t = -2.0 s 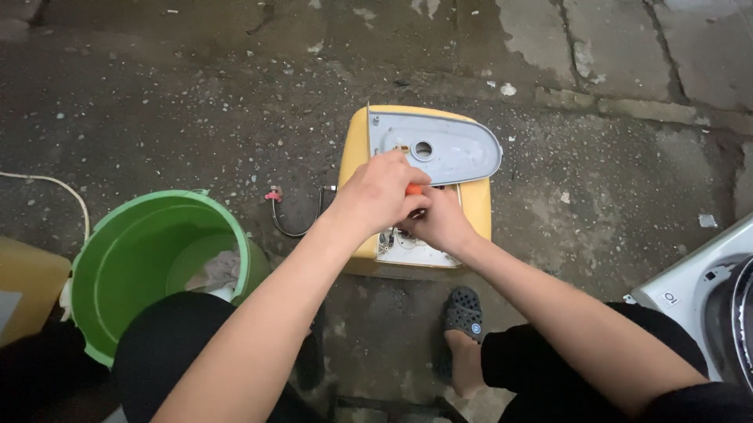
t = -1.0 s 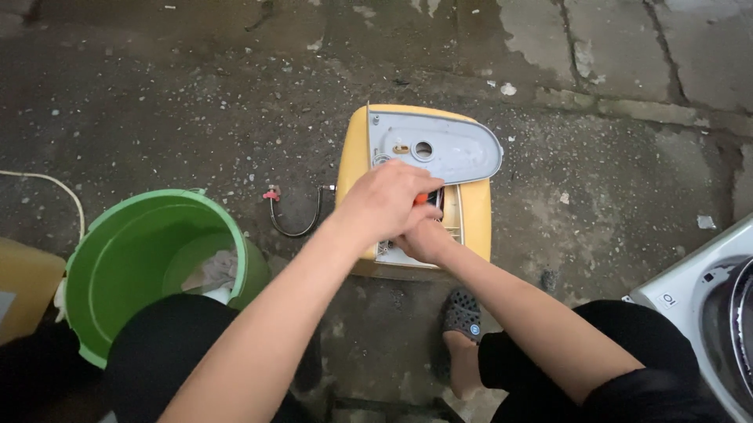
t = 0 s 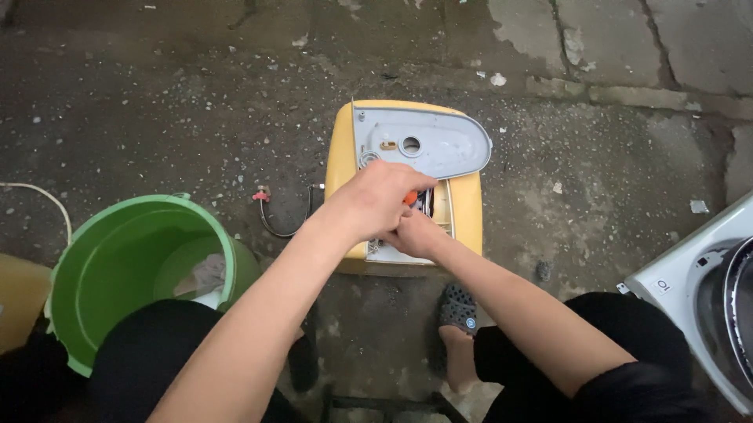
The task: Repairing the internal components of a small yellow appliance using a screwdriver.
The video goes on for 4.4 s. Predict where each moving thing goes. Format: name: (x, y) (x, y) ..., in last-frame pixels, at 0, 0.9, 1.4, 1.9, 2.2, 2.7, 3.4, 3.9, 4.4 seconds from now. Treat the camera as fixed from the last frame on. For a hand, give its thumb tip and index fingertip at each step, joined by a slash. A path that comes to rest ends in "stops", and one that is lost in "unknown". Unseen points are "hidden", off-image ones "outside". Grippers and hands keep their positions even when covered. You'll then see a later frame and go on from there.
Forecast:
orange-handled screwdriver: (409, 199) (375, 204) (383, 178) (459, 331) (452, 316) (456, 261) (402, 264) (410, 165) (403, 187)
left hand: (406, 211)/(430, 185) outside/(479, 414) (260, 355)/(281, 334) (268, 371)/(291, 344) (268, 388)/(299, 352) (261, 368)/(316, 330) (250, 378)/(262, 383) (256, 383)/(257, 376) (320, 343)/(322, 303)
right hand: (379, 235)/(382, 226) (367, 228)/(379, 207) (365, 207)/(394, 175) (492, 327)/(480, 327) (450, 333)/(447, 305) (455, 272)/(448, 255) (402, 267)/(369, 237) (405, 193)/(404, 167) (382, 218)/(393, 165)

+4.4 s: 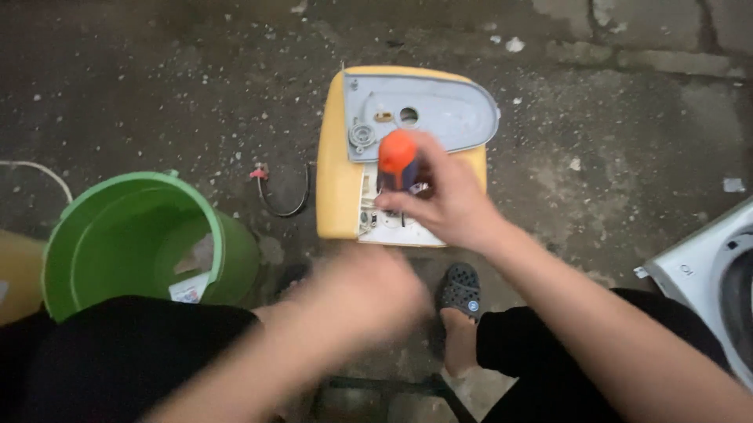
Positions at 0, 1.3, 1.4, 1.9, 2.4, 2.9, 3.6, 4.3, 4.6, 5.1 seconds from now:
left hand: (319, 327)/(323, 286) (396, 189)/(400, 182) (396, 186)/(400, 179) (392, 188)/(397, 177) (387, 187)/(391, 179) (395, 188)/(390, 175) (393, 180)/(392, 174) (393, 176)/(393, 171) (398, 183)/(398, 175) (397, 182)/(399, 176)
right hand: (375, 201)/(388, 142) (381, 229)/(378, 209) (381, 230)/(378, 210) (383, 229)/(381, 214) (385, 228)/(384, 215) (388, 228)/(388, 219) (393, 230)/(395, 223) (393, 229)/(396, 220) (393, 232)/(395, 224) (422, 251)/(422, 243)

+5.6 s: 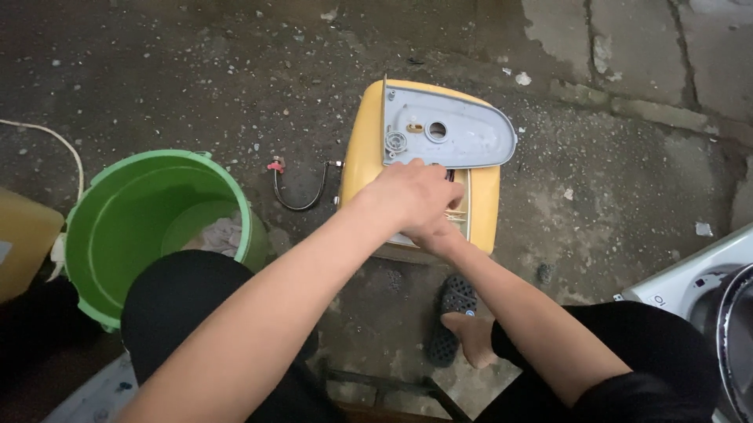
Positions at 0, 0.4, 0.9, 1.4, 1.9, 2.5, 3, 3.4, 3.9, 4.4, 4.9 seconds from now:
left hand: (436, 204)/(444, 207) (431, 200)/(430, 187) (433, 203)/(434, 204) (436, 208)/(445, 196) (450, 185)/(457, 186) (438, 199)/(443, 178) (437, 194)/(440, 174) (430, 180)/(429, 171) (437, 186)/(424, 169) (430, 183)/(432, 170) (428, 179)/(427, 169)
right hand: (425, 268)/(424, 259) (424, 269)/(422, 261) (426, 271)/(423, 262) (407, 256)/(403, 248) (407, 238)/(403, 229) (405, 234)/(403, 225) (401, 234)/(400, 225) (397, 232)/(398, 223) (398, 231)/(400, 221) (398, 227)/(401, 218) (408, 220)/(413, 212)

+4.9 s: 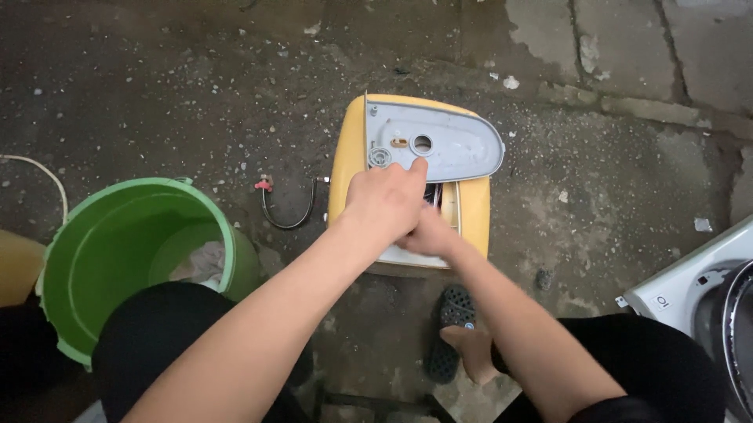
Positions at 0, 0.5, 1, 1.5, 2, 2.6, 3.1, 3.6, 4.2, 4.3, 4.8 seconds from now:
right hand: (397, 231)/(402, 223) (431, 211)/(434, 210) (424, 229)/(439, 210) (427, 237)/(429, 227) (432, 237)/(431, 227) (392, 237)/(397, 224) (406, 231)/(403, 221) (402, 230)/(402, 220) stops

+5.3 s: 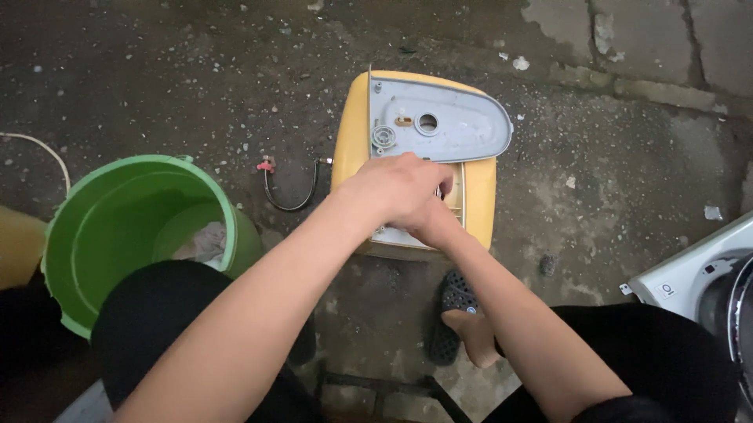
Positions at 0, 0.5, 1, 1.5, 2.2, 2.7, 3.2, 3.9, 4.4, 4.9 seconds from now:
orange-handled screwdriver: hidden hidden hidden hidden hidden (425, 181) (425, 174) hidden hidden (399, 125)
left hand: (416, 204)/(438, 191) (425, 192)/(440, 152) (414, 189)/(414, 173) (422, 197)/(429, 186) (431, 193)/(417, 185) (429, 197)/(422, 176) (425, 183)/(415, 170) (418, 185)/(417, 158) (407, 196)/(402, 168) (411, 132)/(391, 113)
right hand: (397, 217)/(403, 211) (394, 217)/(401, 212) (401, 219)/(405, 211) (425, 217)/(435, 203) (405, 213)/(409, 198) (414, 208)/(421, 197) (418, 205)/(421, 188) (418, 198)/(415, 183) (441, 186)/(440, 162) (447, 182)/(443, 165)

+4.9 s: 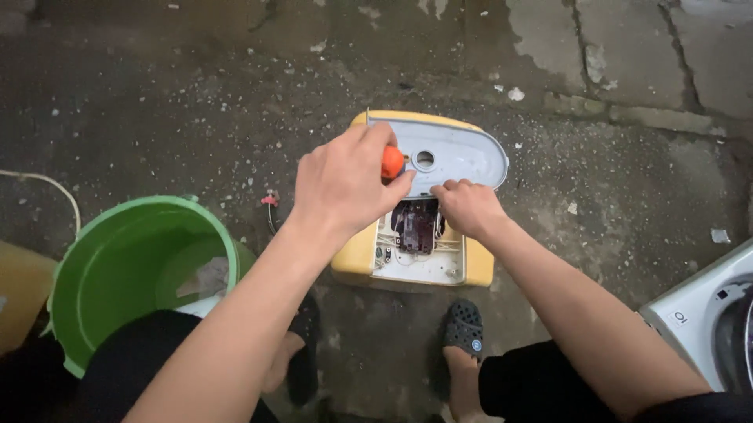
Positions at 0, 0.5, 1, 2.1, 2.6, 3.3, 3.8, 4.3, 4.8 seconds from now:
orange-handled screwdriver: (392, 166) (372, 118) (367, 133) (377, 130) (362, 130) (366, 123) (364, 124) (364, 123) (364, 113)
grey plastic cover: (434, 157) (437, 167) (439, 193) (443, 199) stops
left hand: (403, 172)/(383, 155) (390, 128)/(367, 100) (383, 143)/(361, 114) (386, 146)/(364, 118) (375, 140)/(352, 117) (376, 135)/(354, 114) (375, 138)/(353, 113) (375, 139)/(353, 116) (376, 126)/(353, 106)
right hand: (444, 211)/(440, 195) (438, 217)/(432, 201) (440, 228)/(435, 226) (401, 208)/(400, 207) (406, 224)/(387, 209) (398, 212)/(393, 206) (392, 218)/(394, 217) (396, 216)/(393, 210) (409, 177)/(404, 173)

